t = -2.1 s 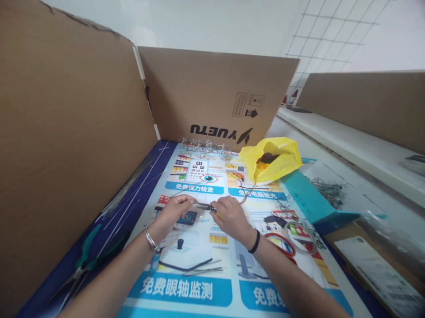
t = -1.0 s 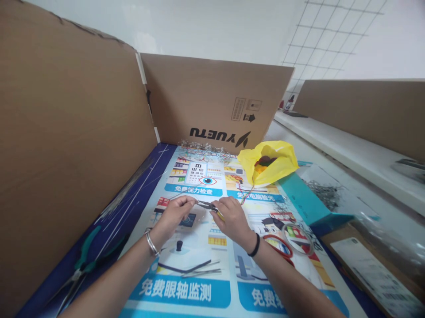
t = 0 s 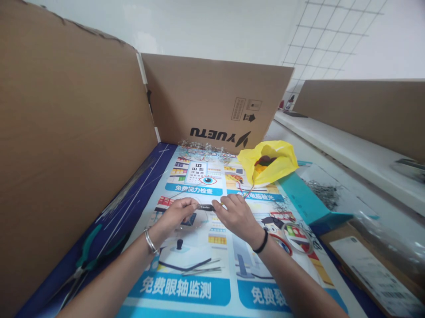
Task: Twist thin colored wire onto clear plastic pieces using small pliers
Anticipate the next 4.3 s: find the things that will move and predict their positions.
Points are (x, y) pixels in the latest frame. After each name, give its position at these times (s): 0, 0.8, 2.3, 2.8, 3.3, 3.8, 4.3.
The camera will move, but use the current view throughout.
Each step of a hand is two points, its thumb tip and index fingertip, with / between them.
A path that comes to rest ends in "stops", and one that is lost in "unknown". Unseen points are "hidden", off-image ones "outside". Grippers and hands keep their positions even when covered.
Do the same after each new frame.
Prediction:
left hand: (200, 205)/(199, 210) (199, 203)/(197, 210) (199, 205)/(196, 211) (198, 204)/(195, 210) (192, 199)/(194, 201) (197, 203)/(198, 204) (197, 205)/(198, 206)
right hand: (218, 209)/(213, 204) (217, 209)/(214, 204) (214, 212)/(214, 208) (214, 212)/(213, 209) (202, 219)/(209, 206) (203, 220)/(209, 206) (207, 214)/(211, 204)

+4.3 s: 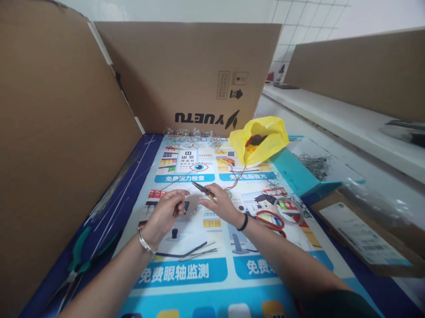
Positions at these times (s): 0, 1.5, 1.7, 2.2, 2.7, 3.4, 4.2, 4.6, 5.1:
clear plastic piece with thin wire: (192, 204) (194, 206) (193, 206) (201, 205) (198, 210) (192, 203) (201, 211) (205, 215) (198, 214)
left hand: (187, 194)/(188, 194) (192, 197)/(190, 201) (192, 197)/(191, 200) (197, 200)/(195, 204) (198, 202)/(194, 205) (187, 192)/(185, 195) (197, 200)/(195, 203) (202, 205)/(202, 210) (201, 204)/(199, 210)
right hand: (198, 201)/(202, 191) (203, 198)/(202, 194) (202, 199)/(202, 200) (206, 193)/(207, 194) (200, 200)/(202, 201) (199, 204)/(202, 198) (201, 199)/(202, 195) stops

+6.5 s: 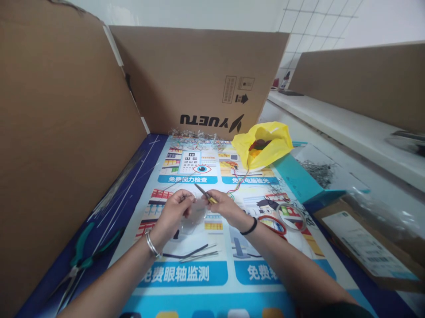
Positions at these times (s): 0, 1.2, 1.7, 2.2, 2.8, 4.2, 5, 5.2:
clear plastic piece with thin wire: (197, 209) (202, 213) (202, 214) (201, 214) (200, 215) (187, 206) stops
left hand: (196, 197)/(194, 201) (203, 206)/(199, 210) (203, 209)/(199, 211) (203, 204)/(199, 209) (204, 204)/(199, 209) (186, 193)/(187, 193) (187, 195)/(190, 195) (187, 195)/(190, 195)

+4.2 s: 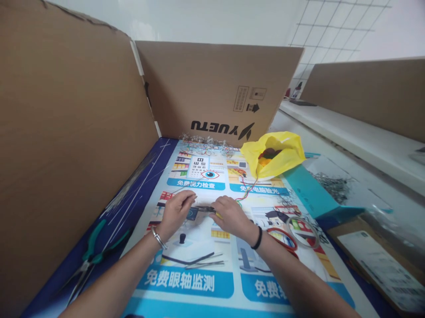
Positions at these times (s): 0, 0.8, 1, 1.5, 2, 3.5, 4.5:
left hand: (195, 198)/(196, 198) (196, 200)/(199, 200) (196, 200)/(199, 200) (196, 201)/(199, 200) (196, 200)/(198, 201) (200, 200)/(198, 205) (203, 208)/(200, 212)

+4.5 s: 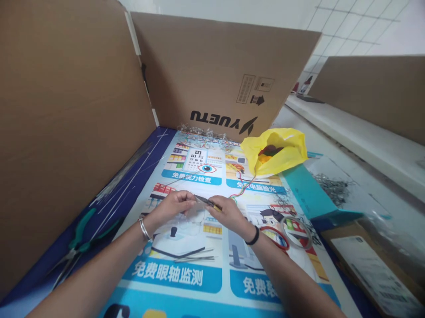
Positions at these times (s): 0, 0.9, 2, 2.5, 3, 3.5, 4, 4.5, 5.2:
clear plastic piece with thin wire: (193, 207) (193, 208) (194, 210) (192, 209) (193, 208) (192, 212) (193, 215) (192, 217) (192, 210)
left hand: (196, 203)/(193, 207) (196, 202)/(192, 206) (196, 204)/(194, 207) (195, 202)/(194, 204) (195, 200)/(194, 203) (194, 203)/(193, 207) (195, 210)/(193, 210) (195, 214)/(194, 214) (195, 199)/(191, 203)

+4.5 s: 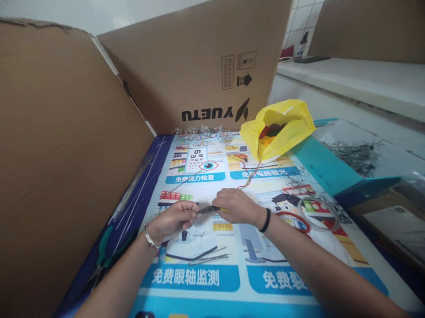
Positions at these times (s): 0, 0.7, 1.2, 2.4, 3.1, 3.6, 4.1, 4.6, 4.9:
small yellow-handled pliers: (213, 208) (211, 202) (211, 207) (211, 205) (206, 210) (194, 212) (204, 205) (191, 210) (193, 210)
clear plastic piece with thin wire: (197, 219) (195, 212) (194, 219) (195, 214) (178, 190) (172, 194) stops
left hand: (198, 216)/(198, 215) (195, 201)/(193, 206) (195, 213)/(196, 211) (195, 208)/(195, 208) (160, 180)/(166, 187) stops
right hand: (218, 210)/(217, 209) (211, 208)/(212, 207) (215, 210)/(214, 208) (215, 208)/(215, 205) (203, 216)/(210, 209) (194, 213)/(199, 211) (203, 210)/(210, 207) (194, 213)/(195, 212) (195, 213)/(198, 212)

